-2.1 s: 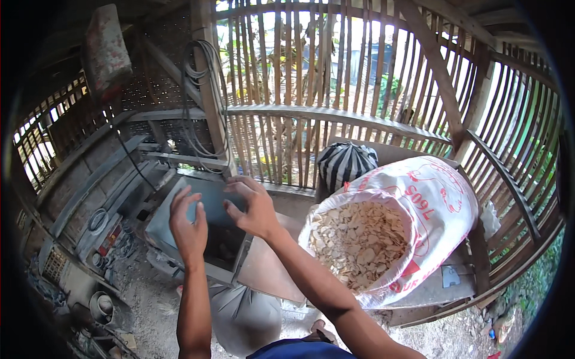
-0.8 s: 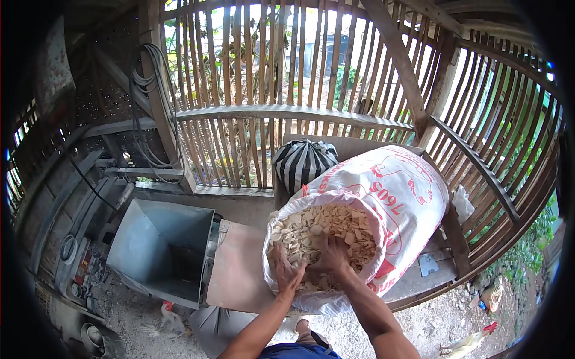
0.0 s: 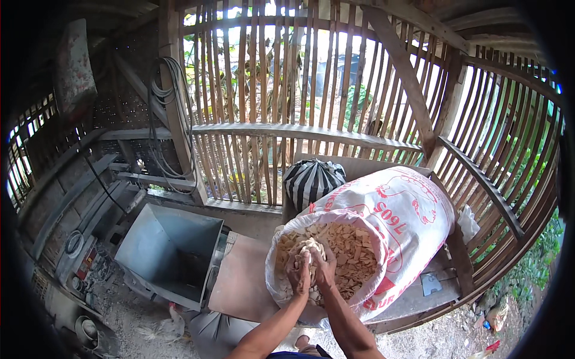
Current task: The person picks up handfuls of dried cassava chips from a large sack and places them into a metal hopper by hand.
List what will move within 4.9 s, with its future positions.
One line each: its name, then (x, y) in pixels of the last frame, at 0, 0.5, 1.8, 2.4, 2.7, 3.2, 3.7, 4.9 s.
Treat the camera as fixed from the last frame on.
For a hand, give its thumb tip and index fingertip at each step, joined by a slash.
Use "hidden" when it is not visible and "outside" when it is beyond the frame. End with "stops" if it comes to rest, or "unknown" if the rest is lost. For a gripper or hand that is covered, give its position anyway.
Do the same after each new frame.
handful of dried cassava chips: (310, 250) (310, 219) (167, 231) (162, 237) (161, 234) (159, 231) (151, 232) hidden
left hand: (304, 253)/(302, 246) (307, 224)/(303, 212) (159, 228)/(161, 225) (156, 232)/(157, 228) (155, 234)/(156, 228) (157, 236)/(156, 230) (152, 239)/(152, 232) (303, 263)/(283, 254)
right hand: (312, 250)/(314, 241) (316, 218)/(316, 207) (164, 242)/(171, 221) (179, 248)/(171, 226) (174, 246)/(170, 225) (180, 239)/(172, 226) (182, 243)/(178, 239) (300, 221)/(302, 214)

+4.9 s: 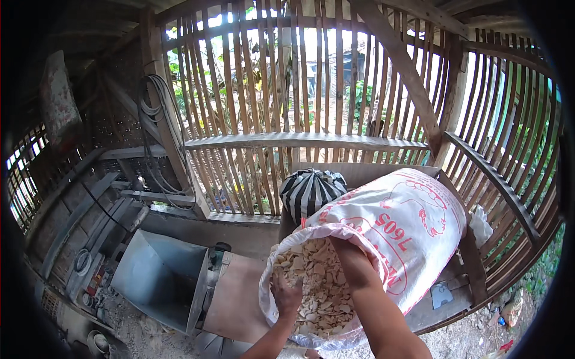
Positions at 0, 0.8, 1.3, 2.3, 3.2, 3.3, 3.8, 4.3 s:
handful of dried cassava chips: hidden (294, 277) (299, 278) (314, 247) (159, 248) (160, 250) (150, 259) (149, 260)
left hand: (304, 280)/(283, 270) (296, 279)/(287, 274) (286, 274)/(285, 272) (314, 258)/(304, 247) (151, 244)/(147, 238) (153, 248)/(149, 240) (154, 260)/(146, 250) (151, 259)/(147, 254)
right hand: (302, 234)/(305, 226) (295, 271)/(303, 261) (291, 272)/(302, 261) (325, 254)/(325, 241) (159, 243)/(163, 235) (161, 248)/(166, 238) (160, 268)/(164, 255) (168, 272)/(161, 251)

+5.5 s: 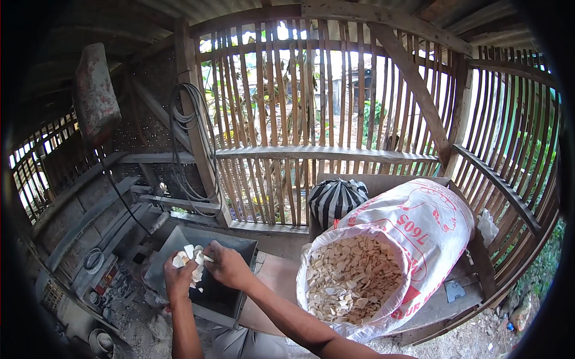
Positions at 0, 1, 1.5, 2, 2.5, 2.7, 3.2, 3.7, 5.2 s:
handful of dried cassava chips: (190, 259) (187, 262) (195, 271) hidden hidden hidden hidden hidden hidden
handful of dried cassava chips: hidden hidden hidden hidden hidden (338, 294) (334, 281) (334, 271) (204, 233)
left hand: (194, 261)/(188, 254) (192, 262)/(186, 257) (196, 260)/(189, 253) (187, 257)/(183, 246) (342, 321)/(321, 293) (345, 309)/(318, 282) (339, 287)/(315, 270) (326, 269)/(322, 264) (198, 233)/(194, 229)
right hand: (206, 265)/(208, 255) (211, 268)/(208, 258) (211, 256)/(208, 248) (325, 278)/(331, 261) (349, 317)/(351, 283) (349, 305)/(348, 273) (336, 293)/(357, 262) (334, 272)/(340, 259) (208, 232)/(213, 221)

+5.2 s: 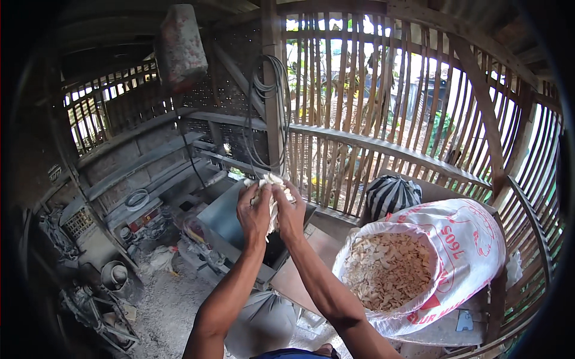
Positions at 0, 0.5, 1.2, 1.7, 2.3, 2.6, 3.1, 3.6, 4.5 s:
handful of dried cassava chips: (270, 190) (264, 200) (261, 202) (258, 203) (254, 205) (253, 208) (254, 212) hidden hidden
left hand: (266, 187)/(263, 184) (257, 199)/(258, 199) (255, 203)/(256, 201) (257, 204)/(255, 199) (252, 207)/(250, 203) (250, 201)/(249, 205) (250, 206)/(248, 205) (244, 199)/(244, 203) (355, 267)/(351, 250)
right hand: (275, 189)/(281, 182) (265, 203)/(269, 196) (261, 208)/(266, 199) (262, 209)/(268, 203) (262, 213)/(267, 204) (262, 210)/(271, 205) (259, 211)/(267, 207) (268, 193)/(271, 199) unknown

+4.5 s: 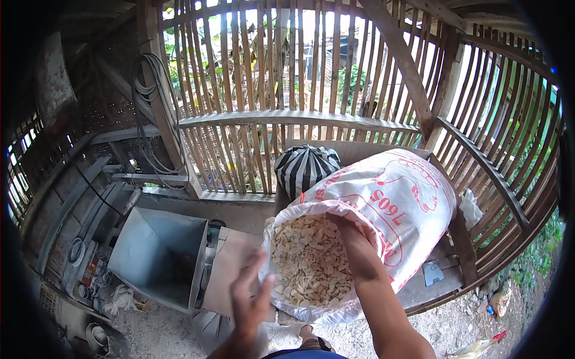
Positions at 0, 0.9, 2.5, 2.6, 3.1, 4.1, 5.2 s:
handful of dried cassava chips: hidden hidden (293, 249) (299, 254) (310, 243) (153, 210) (145, 241)
left hand: (271, 277)/(261, 257) (300, 244)/(278, 237) (313, 257)/(287, 240) (310, 262)/(285, 247) (301, 245)/(295, 235) (140, 207)/(134, 198) (146, 247)/(137, 235)

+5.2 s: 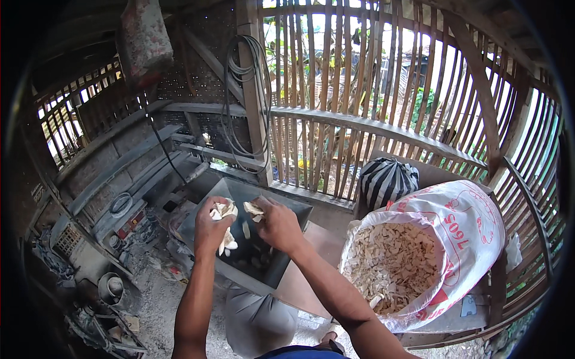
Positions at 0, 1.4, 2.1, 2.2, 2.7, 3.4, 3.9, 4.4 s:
handful of dried cassava chips: (234, 213) (228, 233) hidden hidden hidden hidden hidden hidden
handful of dried cassava chips: hidden hidden hidden hidden (369, 269) (374, 249) (382, 250) (385, 219)
left hand: (232, 218)/(225, 205) (229, 227)/(227, 210) (369, 303)/(362, 271) (366, 300)/(358, 264) (367, 278)/(352, 245) (365, 245)/(366, 247) (384, 252)/(380, 242) (383, 223)/(375, 207)
right hand: (258, 223)/(253, 206) (316, 235)/(321, 218) (374, 305)/(386, 268) (375, 294)/(386, 261) (369, 282)/(397, 260) (377, 251)/(379, 248) (391, 253)/(385, 251) (395, 220)/(387, 220)

